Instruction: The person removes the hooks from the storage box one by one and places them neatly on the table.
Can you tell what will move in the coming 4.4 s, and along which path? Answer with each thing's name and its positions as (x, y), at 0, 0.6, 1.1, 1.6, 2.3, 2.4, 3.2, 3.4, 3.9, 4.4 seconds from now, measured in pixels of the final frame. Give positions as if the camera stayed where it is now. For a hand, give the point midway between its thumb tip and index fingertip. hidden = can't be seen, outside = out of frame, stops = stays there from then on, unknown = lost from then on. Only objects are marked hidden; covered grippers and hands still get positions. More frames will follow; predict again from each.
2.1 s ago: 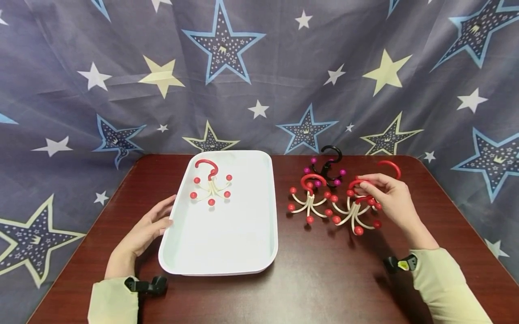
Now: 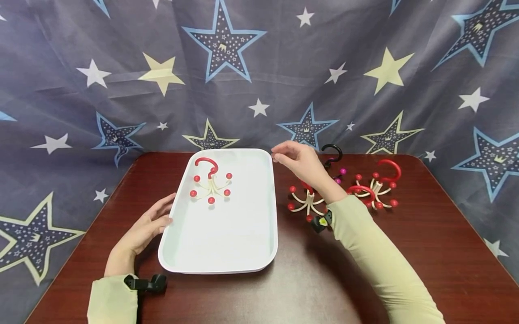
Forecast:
red and cream multi-prong hook: (212, 181) (212, 181) (212, 181) (211, 181) (214, 176) (215, 175) (239, 175) (245, 177) (267, 186) (294, 204)
right hand: (268, 154) (233, 153) (214, 160) (206, 162) (207, 155) (208, 154) (237, 152) (244, 154) (271, 162) (300, 181)

